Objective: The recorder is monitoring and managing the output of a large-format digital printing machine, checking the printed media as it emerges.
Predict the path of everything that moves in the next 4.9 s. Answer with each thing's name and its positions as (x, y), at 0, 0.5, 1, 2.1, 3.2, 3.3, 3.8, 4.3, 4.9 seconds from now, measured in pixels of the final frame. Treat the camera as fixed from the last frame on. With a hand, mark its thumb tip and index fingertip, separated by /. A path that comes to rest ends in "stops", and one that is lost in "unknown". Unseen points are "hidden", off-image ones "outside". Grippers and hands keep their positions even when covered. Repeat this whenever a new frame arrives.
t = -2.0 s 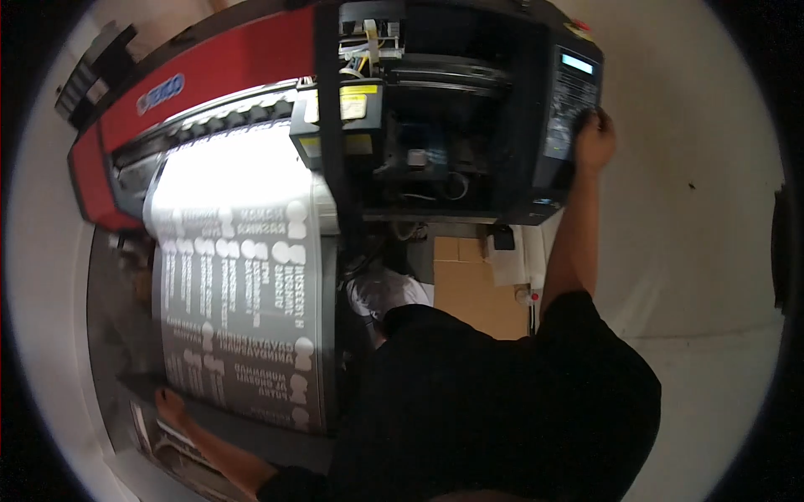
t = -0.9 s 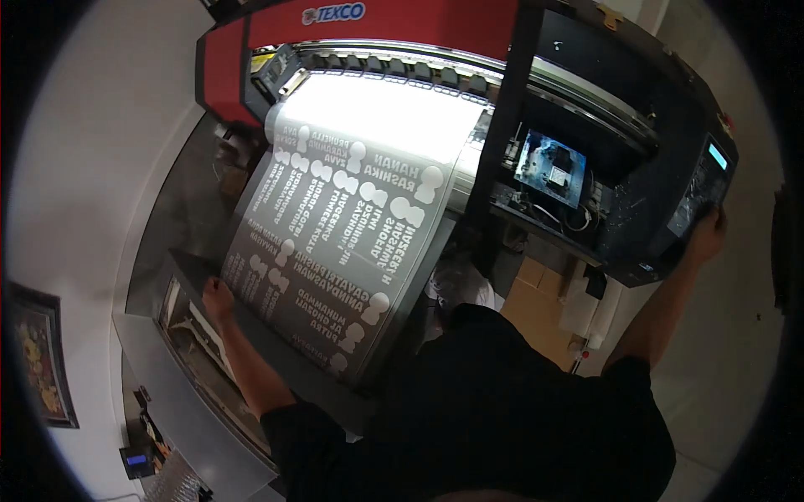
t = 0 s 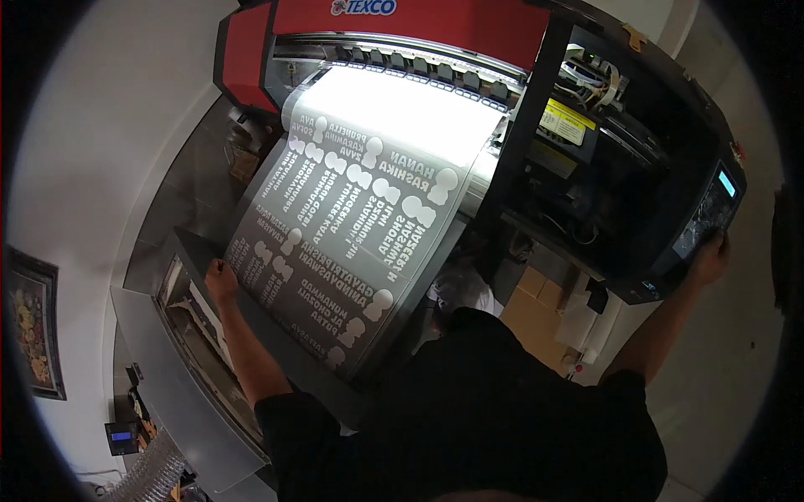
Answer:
right hand: (721, 232)/(724, 231) (720, 233)/(724, 230) (720, 234)/(724, 232) (719, 231)/(723, 230) (718, 230)/(722, 231) (718, 229)/(721, 230) (719, 214)/(718, 225) (710, 222)/(711, 226) (698, 231)/(711, 230)

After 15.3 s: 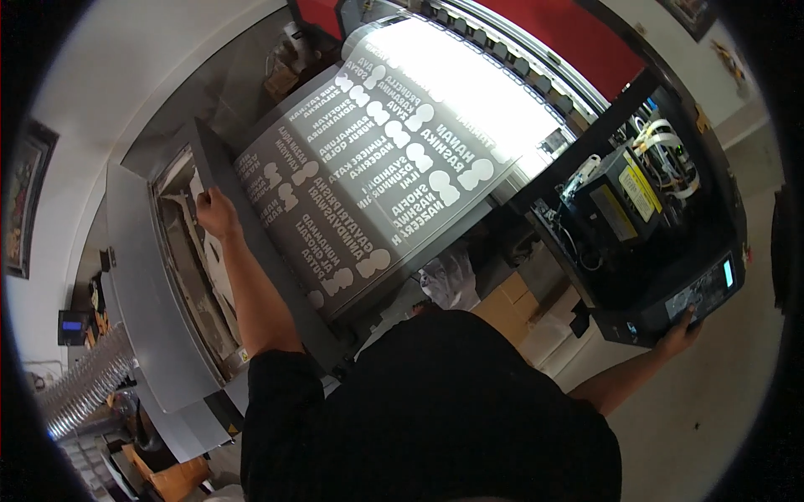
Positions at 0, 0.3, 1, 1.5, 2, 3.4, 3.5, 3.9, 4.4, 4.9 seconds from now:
left hand: (213, 187)/(220, 198) (217, 186)/(222, 193) (216, 187)/(221, 194) (217, 187)/(221, 193) (216, 186)/(220, 193) (233, 167)/(237, 176) (233, 166)/(238, 176) (237, 162)/(240, 171) (244, 152)/(248, 164) (333, 106)/(339, 112)
right hand: (694, 304)/(701, 313) (695, 304)/(698, 317) (694, 303)/(699, 319) (695, 303)/(699, 312) (696, 304)/(699, 316) (701, 284)/(707, 301) (701, 285)/(707, 304) (704, 280)/(706, 294) (706, 271)/(711, 284) (706, 279)/(714, 284)

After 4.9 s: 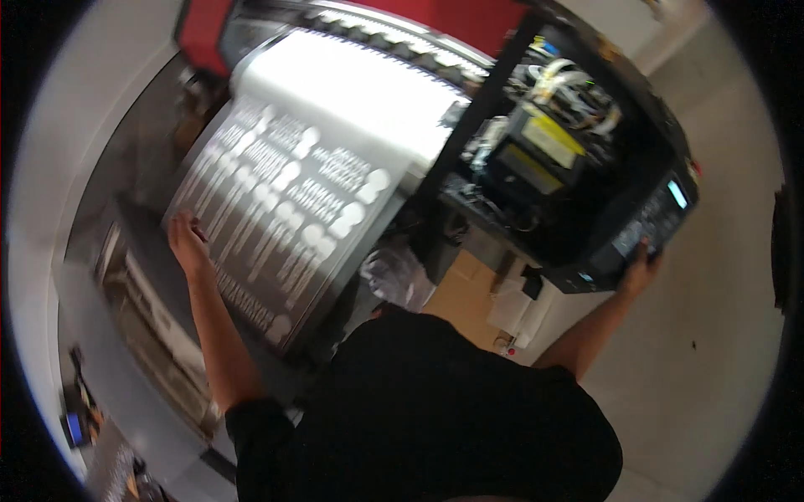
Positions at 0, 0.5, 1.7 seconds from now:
left hand: (184, 213)/(193, 213) (395, 209)/(402, 207) (406, 211)/(406, 204)
right hand: (646, 241)/(657, 241) (644, 241)/(657, 240) (560, 10)/(564, 12)

